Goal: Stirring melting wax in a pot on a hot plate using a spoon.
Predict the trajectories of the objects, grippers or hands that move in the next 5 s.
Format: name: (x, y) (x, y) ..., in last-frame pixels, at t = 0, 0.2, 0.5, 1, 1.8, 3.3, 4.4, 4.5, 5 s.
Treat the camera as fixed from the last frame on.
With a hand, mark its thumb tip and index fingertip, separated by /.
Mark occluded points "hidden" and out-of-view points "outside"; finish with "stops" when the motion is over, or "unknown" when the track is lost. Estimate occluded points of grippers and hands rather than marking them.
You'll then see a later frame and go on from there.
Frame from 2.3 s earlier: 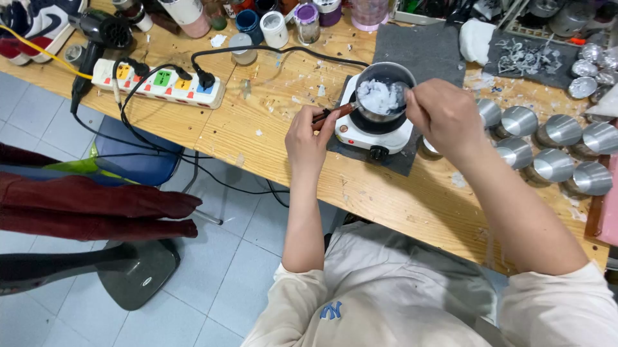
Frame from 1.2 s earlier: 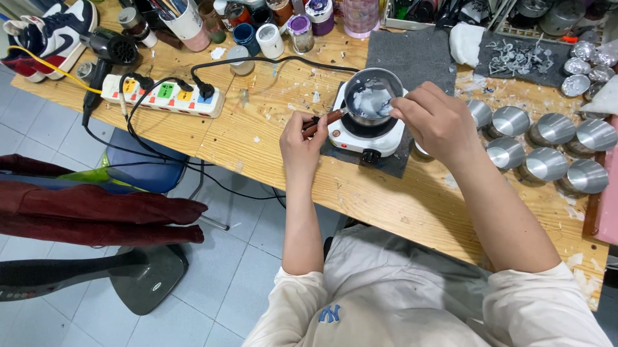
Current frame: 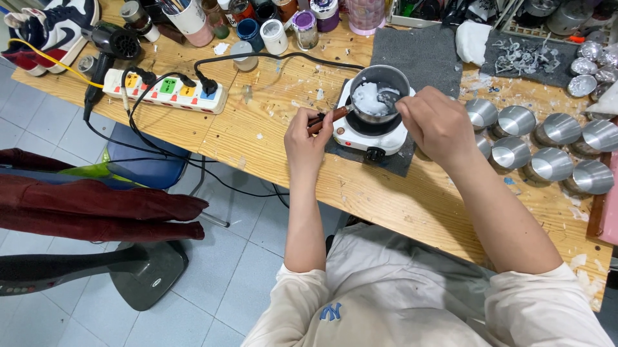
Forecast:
metal spoon: (394, 98) (397, 100) (384, 90) (396, 99) (399, 98) (382, 90) (399, 94) (400, 97) (393, 90)
right hand: (397, 103)/(406, 108) (396, 108)/(407, 105) (388, 112)/(392, 105) (400, 105)/(410, 109) (402, 103)/(412, 104) (393, 109)/(399, 104) (401, 106)/(413, 104) (400, 111)/(413, 109) (396, 106)/(403, 101)

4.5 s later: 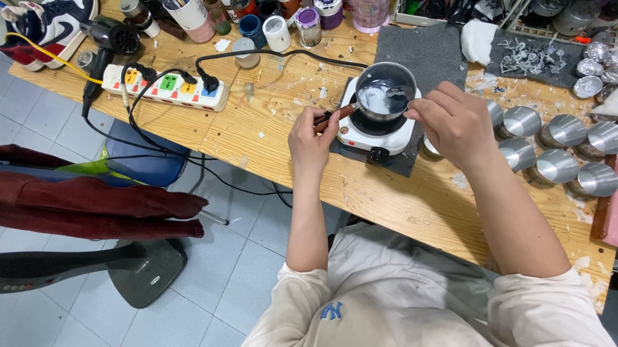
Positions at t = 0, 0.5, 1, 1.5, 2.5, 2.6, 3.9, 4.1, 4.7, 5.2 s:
metal spoon: (404, 95) (396, 89) (406, 95) (415, 94) (402, 97) (399, 97) (416, 76) (420, 72) (406, 81) (417, 93)
right hand: (404, 110)/(417, 108) (400, 105)/(407, 100) (407, 105)/(416, 100) (439, 75)/(429, 92) (412, 106)/(420, 109) (408, 105)/(416, 108) (435, 81)/(441, 89) (441, 76)/(444, 86) (415, 85)/(425, 92) (443, 65)/(432, 88)

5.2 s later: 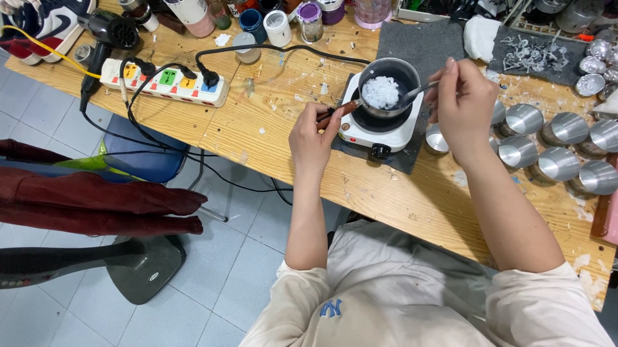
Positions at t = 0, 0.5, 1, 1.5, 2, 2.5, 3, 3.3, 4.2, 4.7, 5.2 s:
metal spoon: (419, 91) (418, 81) (409, 83) (397, 92) (407, 90) (408, 92) (401, 86) (400, 88) (404, 94) (403, 93) (392, 83)
right hand: (447, 61)/(435, 85) (443, 71)/(436, 81) (422, 85)/(431, 91) (407, 97)/(415, 100) (419, 96)/(431, 97) (421, 98)/(429, 102) (408, 100)/(418, 100) (406, 103)/(417, 102) (411, 95)/(424, 98) (407, 93)/(424, 92) (393, 88)/(408, 84)

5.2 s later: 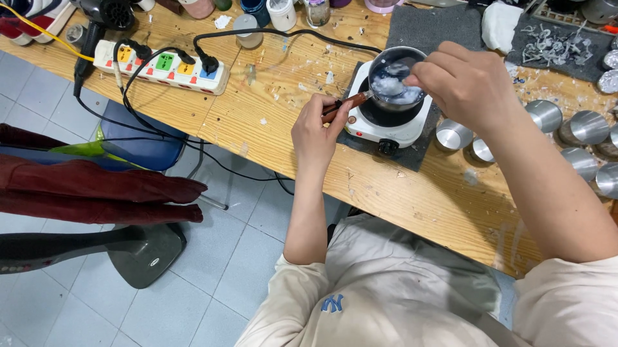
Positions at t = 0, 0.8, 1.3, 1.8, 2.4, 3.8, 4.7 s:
metal spoon: (403, 73) (405, 75) (398, 86) (409, 99) (424, 69) (421, 91) (444, 82)
left hand: (349, 104)/(332, 105) (349, 109)/(333, 111) (346, 114)/(331, 114) (349, 117)/(333, 119) stops
right hand: (404, 78)/(420, 74) (408, 82)/(423, 75) (411, 83)/(426, 82) (413, 93)/(430, 90) (433, 68)/(451, 70) (430, 93)/(439, 83) (500, 45)/(478, 71)

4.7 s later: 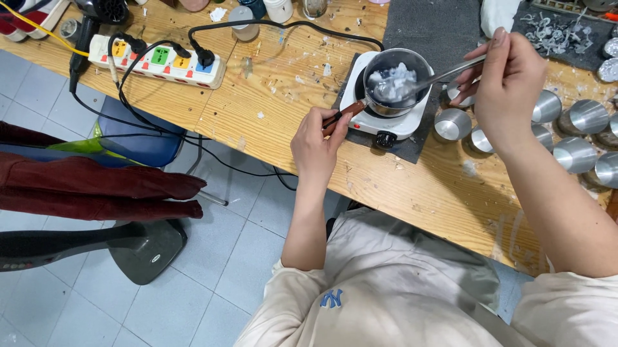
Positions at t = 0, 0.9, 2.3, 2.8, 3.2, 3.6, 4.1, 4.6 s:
metal spoon: (439, 77) (426, 70) (413, 94) (404, 94) (398, 83) (407, 82) (403, 97) (417, 82)
right hand: (496, 38)/(474, 65) (458, 42)/(440, 64) (418, 104)/(435, 100) (408, 100)/(423, 94) (403, 85)/(414, 76) (412, 92)/(419, 84) (410, 104)/(421, 98) (427, 79)/(440, 84)

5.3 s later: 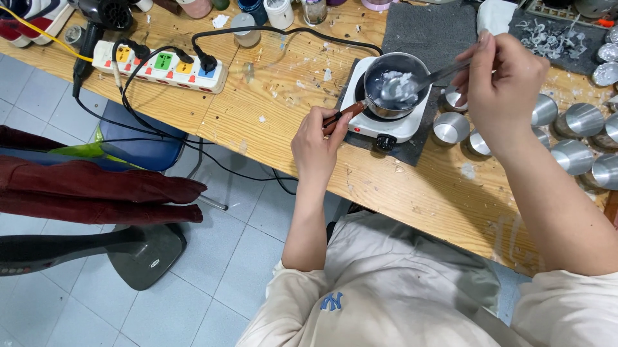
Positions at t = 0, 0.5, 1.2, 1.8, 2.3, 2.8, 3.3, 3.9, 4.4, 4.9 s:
metal spoon: (435, 76) (394, 64) (403, 73) (426, 67) (404, 50) (430, 53) (409, 48) (428, 68) (387, 63) (420, 64)
right hand: (484, 39)/(465, 68) (404, 49)/(414, 59) (417, 76)/(420, 61) (455, 44)/(456, 53) (426, 44)/(432, 40) (465, 18)/(462, 29) (447, 16)/(441, 29) (449, 28)/(457, 44) (384, 41)/(402, 47) (433, 46)/(442, 48)

